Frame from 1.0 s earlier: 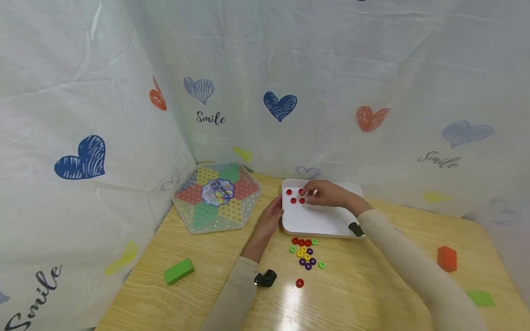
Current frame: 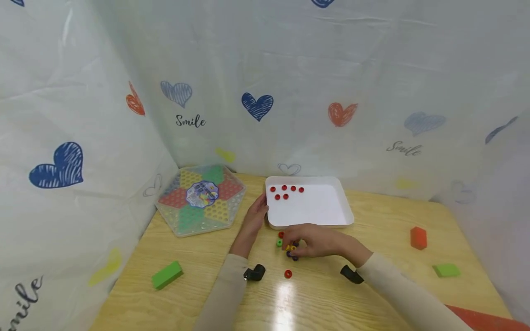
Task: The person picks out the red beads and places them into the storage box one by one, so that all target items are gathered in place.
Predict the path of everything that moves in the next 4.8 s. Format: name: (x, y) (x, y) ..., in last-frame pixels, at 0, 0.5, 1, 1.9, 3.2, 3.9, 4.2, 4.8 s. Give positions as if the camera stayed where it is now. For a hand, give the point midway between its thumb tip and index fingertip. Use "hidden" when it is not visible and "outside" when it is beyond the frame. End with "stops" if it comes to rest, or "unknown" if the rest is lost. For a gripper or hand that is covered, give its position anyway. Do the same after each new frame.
red bead: (288, 274) (288, 274) (288, 274) (289, 277) (306, 203) (299, 191) (296, 192) (293, 192)
right hand: (285, 254) (288, 270) (287, 280) (286, 283) (305, 207) (296, 194) (294, 195) (292, 195)

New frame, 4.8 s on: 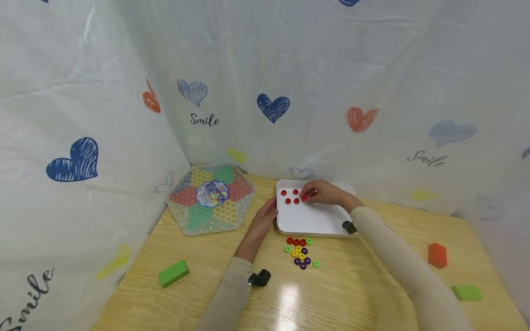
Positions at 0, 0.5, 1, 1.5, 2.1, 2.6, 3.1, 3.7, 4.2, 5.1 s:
red bead: (302, 243) (302, 243) (302, 243) (302, 243) (302, 243) (302, 245) (302, 247) (302, 249) (319, 230) (327, 193)
right hand: (302, 201) (303, 200) (308, 208) (314, 227) (306, 249) (301, 248) (298, 253) (297, 254) (315, 232) (324, 195)

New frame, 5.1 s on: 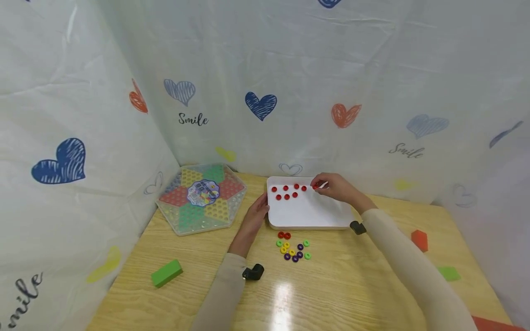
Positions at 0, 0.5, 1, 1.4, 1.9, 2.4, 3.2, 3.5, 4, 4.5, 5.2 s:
red bead: (316, 188) (307, 186) (301, 190) stops
red bead: (287, 235) (287, 235) (287, 235) (287, 235) (287, 235) (287, 235) (287, 236) (288, 239) (292, 247) (298, 245) (319, 204)
right hand: (312, 190) (304, 190) (298, 194) (297, 194) (299, 194) (298, 207) (285, 241) (284, 247) (288, 252) (293, 250) (315, 208)

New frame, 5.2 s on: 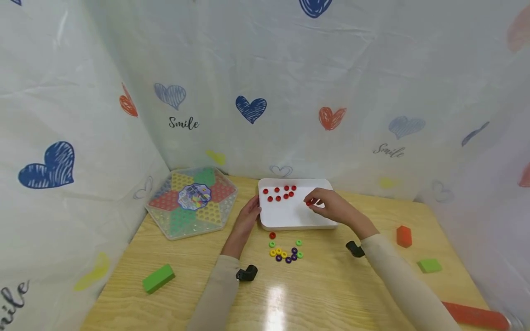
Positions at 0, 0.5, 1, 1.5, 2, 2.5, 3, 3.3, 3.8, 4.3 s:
red bead: (309, 203) (308, 189) (302, 184) (299, 190) stops
right hand: (305, 207) (305, 192) (300, 188) (296, 192) (297, 193) (295, 195) (283, 216) (276, 233) (270, 240) (270, 245)

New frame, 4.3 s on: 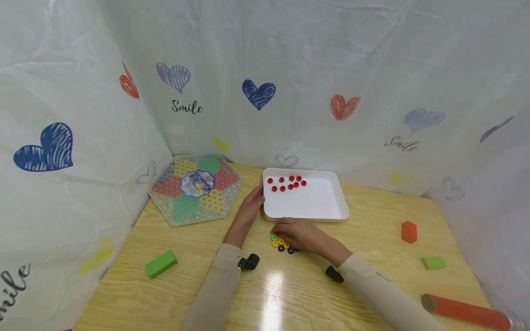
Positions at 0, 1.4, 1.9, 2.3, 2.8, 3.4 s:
red bead: hidden (298, 182) (287, 176) (281, 178) (277, 183) (278, 184)
right hand: (273, 237) (295, 185) (284, 179) (278, 182) (275, 186) (283, 181)

